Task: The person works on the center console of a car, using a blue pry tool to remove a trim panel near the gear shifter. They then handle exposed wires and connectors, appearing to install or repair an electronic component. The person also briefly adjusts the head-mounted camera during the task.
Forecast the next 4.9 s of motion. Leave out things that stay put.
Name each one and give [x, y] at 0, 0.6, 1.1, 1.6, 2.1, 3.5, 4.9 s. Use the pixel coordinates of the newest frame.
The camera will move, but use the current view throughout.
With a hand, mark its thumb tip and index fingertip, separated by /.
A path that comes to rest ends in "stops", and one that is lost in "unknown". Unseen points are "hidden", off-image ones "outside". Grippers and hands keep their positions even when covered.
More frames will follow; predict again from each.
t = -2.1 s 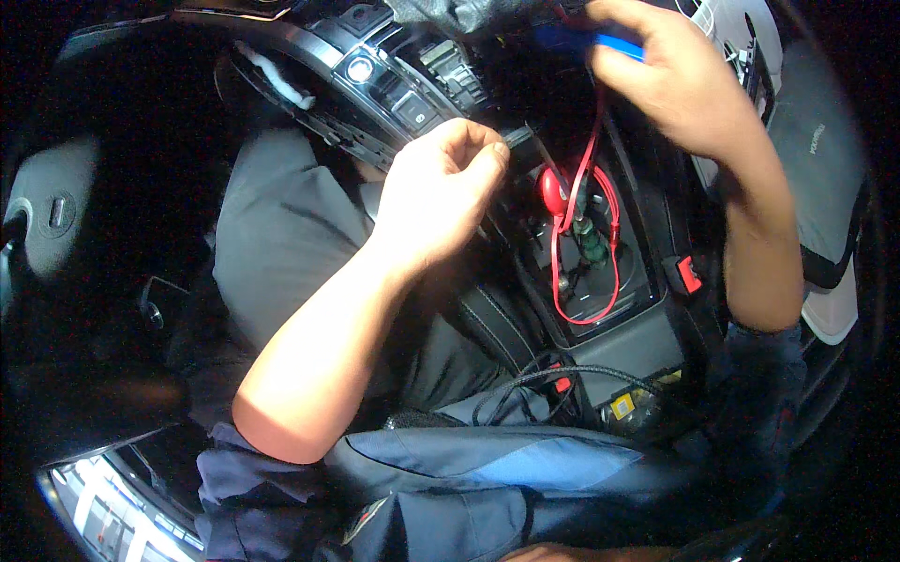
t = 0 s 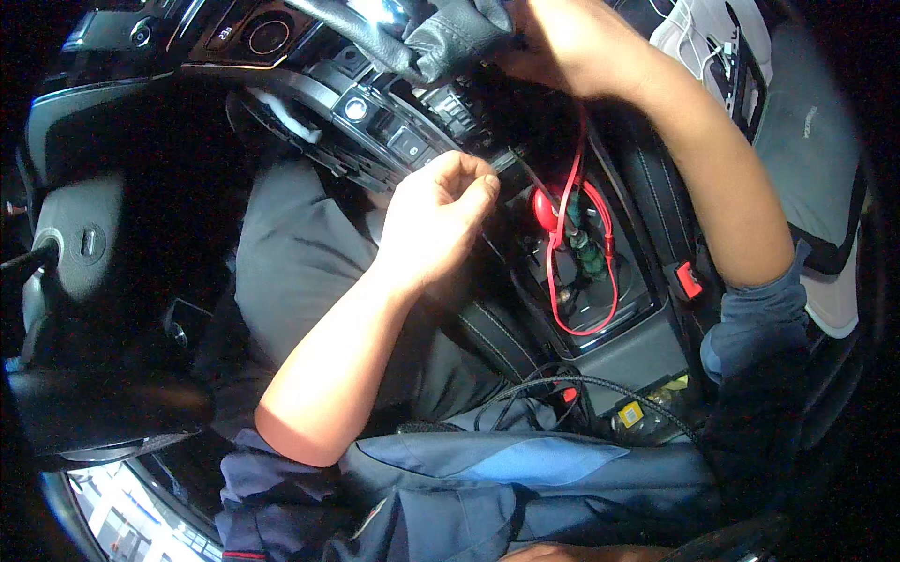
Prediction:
left hand: [490, 181]/[489, 185] [443, 141]/[423, 125] [436, 110]/[420, 110] [429, 109]/[411, 102] [435, 137]/[415, 110] [420, 105]/[421, 98] [404, 126]/[394, 103]
right hand: [530, 52]/[543, 51] [504, 50]/[504, 39] [513, 61]/[487, 36] [497, 81]/[489, 58] [504, 77]/[501, 64] [481, 75]/[484, 74] [493, 88]/[487, 77]

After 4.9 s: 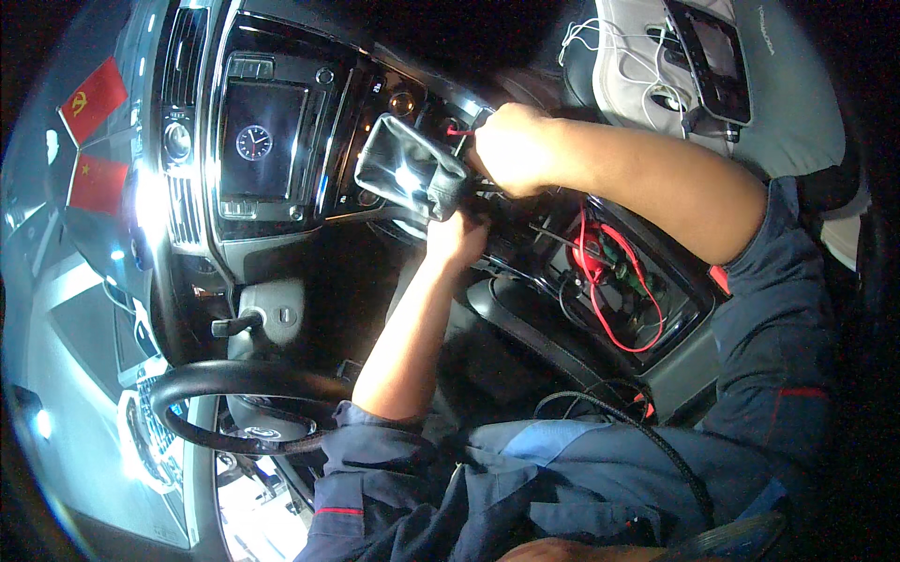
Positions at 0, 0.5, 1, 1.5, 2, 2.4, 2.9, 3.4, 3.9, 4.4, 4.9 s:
blue-handled pry tool: hidden hidden hidden hidden [516, 151] [524, 144] [561, 182] [522, 232] [513, 240] [520, 236] [528, 232]
left hand: [485, 218]/[475, 200] [479, 203]/[465, 184] [479, 203]/[469, 202] [480, 205]/[468, 200] [481, 221]/[479, 202] [454, 232]/[457, 219] [453, 228]/[465, 210] [453, 229]/[463, 206] [483, 223]/[477, 212] [497, 225]/[487, 214] [479, 216]/[483, 205]
right hand: [518, 179]/[515, 170] [513, 168]/[511, 164] [518, 155]/[512, 147] [524, 153]/[513, 142] [538, 157]/[524, 137] [540, 158]/[536, 154] [578, 171]/[581, 167] [536, 240]/[531, 228] [526, 256]/[524, 236] [536, 260]/[531, 242] [538, 241]/[537, 223]

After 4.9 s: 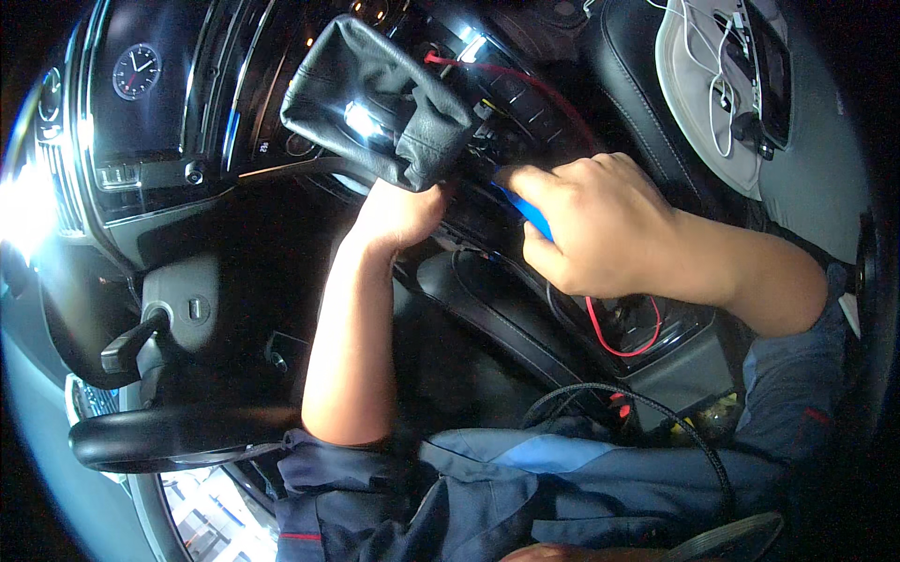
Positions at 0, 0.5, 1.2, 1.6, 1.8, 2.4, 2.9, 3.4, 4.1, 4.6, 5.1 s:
blue-handled pry tool: [526, 209] [500, 197] [472, 207] [485, 205] [502, 225] [507, 208] [494, 202] [482, 198] [490, 190] [491, 191] [487, 178]
left hand: [449, 174]/[454, 159] [441, 144]/[448, 155] [437, 158]/[446, 152] [436, 158]/[444, 153] [440, 156]/[446, 158] [443, 153]/[447, 163] [438, 163]/[442, 157] [430, 150]/[437, 164] [445, 175]/[423, 168] [433, 201]/[411, 182] [437, 213]/[417, 192]
right hand: [540, 224]/[538, 198] [519, 215]/[524, 197] [475, 268]/[465, 229] [496, 255]/[488, 215] [496, 238]/[484, 194] [502, 220]/[494, 187] [470, 240]/[477, 221] [475, 211]/[472, 196] [503, 203]/[484, 174] [500, 194]/[496, 225] [489, 210]/[476, 182]

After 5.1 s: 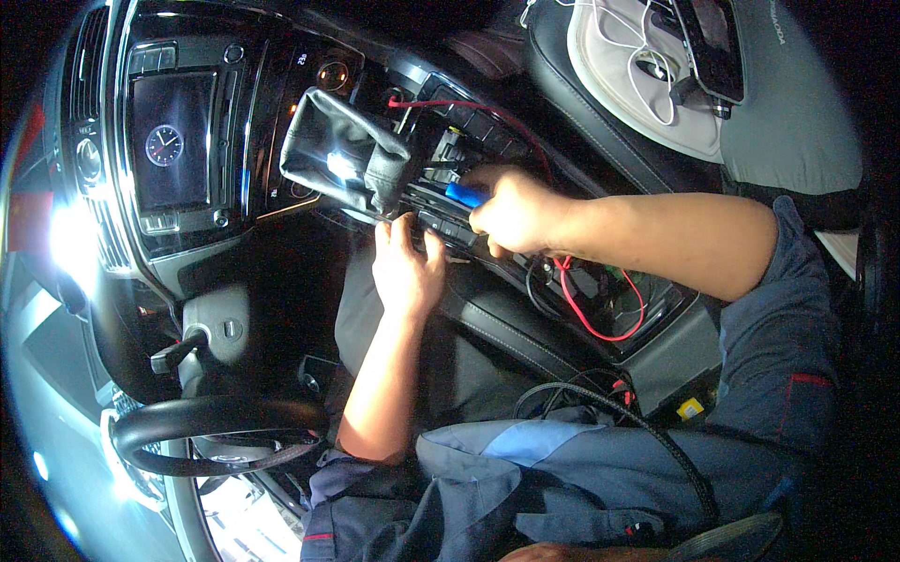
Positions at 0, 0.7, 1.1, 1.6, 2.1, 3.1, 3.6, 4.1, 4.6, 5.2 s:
blue-handled pry tool: [465, 195] [455, 180] [469, 185] [462, 194] [459, 188] [454, 176] [453, 179] [445, 173] [452, 173] [455, 182]
right hand: [469, 222]/[458, 200] [462, 191]/[446, 206] [481, 209]/[493, 215] [481, 218]/[506, 213] [484, 217]/[489, 210] [476, 184]/[472, 174] [477, 191]/[479, 182] [473, 186]/[482, 184] [466, 169]/[475, 171] [472, 193]/[474, 183]

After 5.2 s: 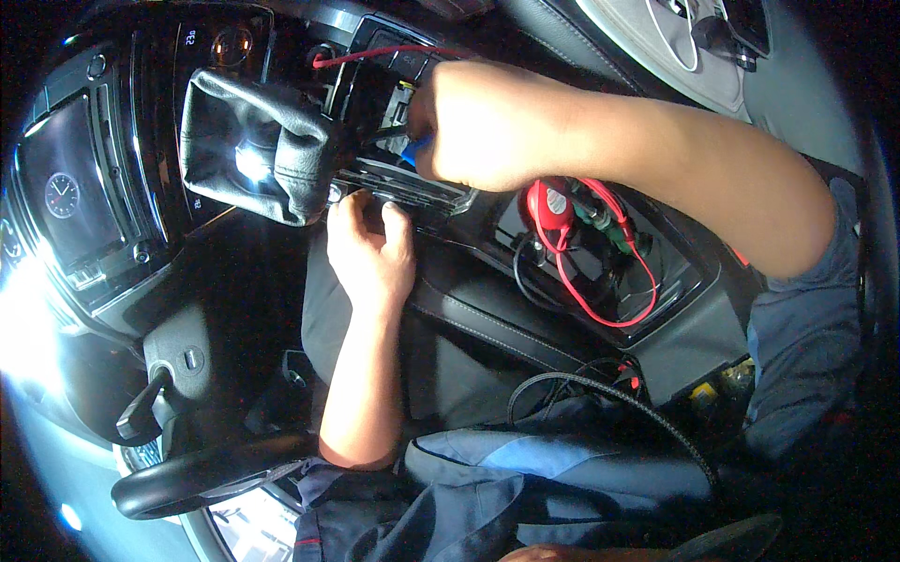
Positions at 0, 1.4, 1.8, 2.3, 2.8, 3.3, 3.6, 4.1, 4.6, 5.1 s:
blue-handled pry tool: [415, 150] [414, 154] [404, 155] [402, 157] [419, 164] [415, 167] [404, 164] [433, 174] [409, 150] [466, 124]
left hand: [391, 206]/[368, 194] [390, 205]/[368, 195] [392, 206]/[370, 197] [393, 205]/[371, 195] [395, 204]/[371, 196] [394, 203]/[371, 194] [393, 203]/[372, 195] [392, 205]/[371, 196] [398, 201]/[375, 191] [408, 166]/[373, 148]
right hand: [438, 163]/[440, 148] [441, 166]/[455, 165] [434, 183]/[448, 176] [448, 195]/[450, 176] [453, 184]/[465, 166] [429, 193]/[458, 185] [437, 196]/[428, 167] [463, 219]/[427, 182] [457, 183]/[441, 160] [489, 120]/[475, 84]

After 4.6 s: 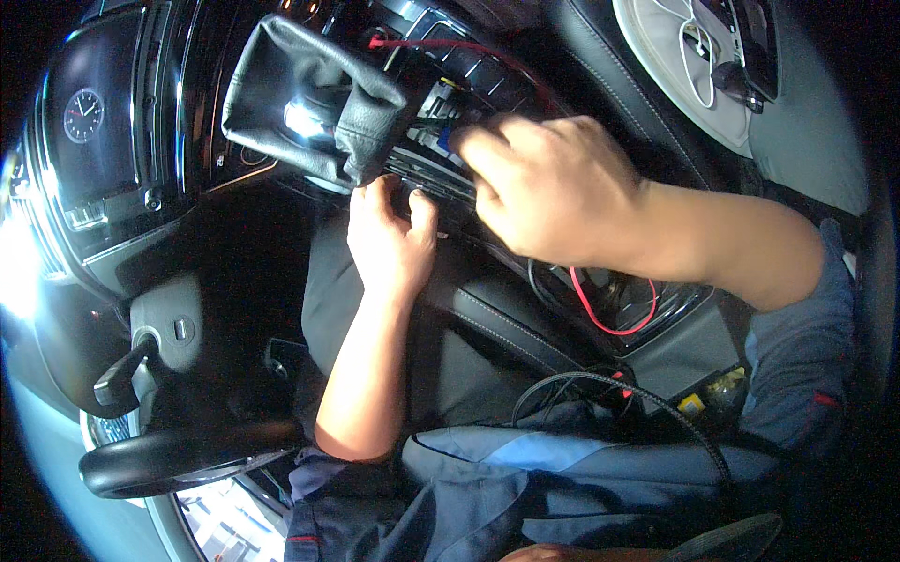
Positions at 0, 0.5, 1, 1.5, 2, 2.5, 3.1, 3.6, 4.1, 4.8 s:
blue-handled pry tool: [449, 140] [505, 125] [499, 109] [507, 109] [518, 95] [512, 91] hidden hidden hidden hidden
left hand: [417, 193]/[395, 182] [435, 159]/[402, 138] [454, 165]/[407, 136] [476, 175]/[397, 129] [477, 178]/[406, 134] [467, 182]/[429, 150] [421, 170]/[419, 147] [428, 178]/[397, 143] [361, 164]/[341, 189] [391, 207]/[364, 169]
right hand: [489, 178]/[478, 154] [528, 124]/[520, 90] [529, 125]/[532, 93] [543, 115]/[545, 95] [554, 101]/[556, 79] [548, 96]/[550, 75] [490, 92]/[484, 76] [451, 90]/[459, 84] [466, 102]/[456, 86] [461, 92]/[471, 90]

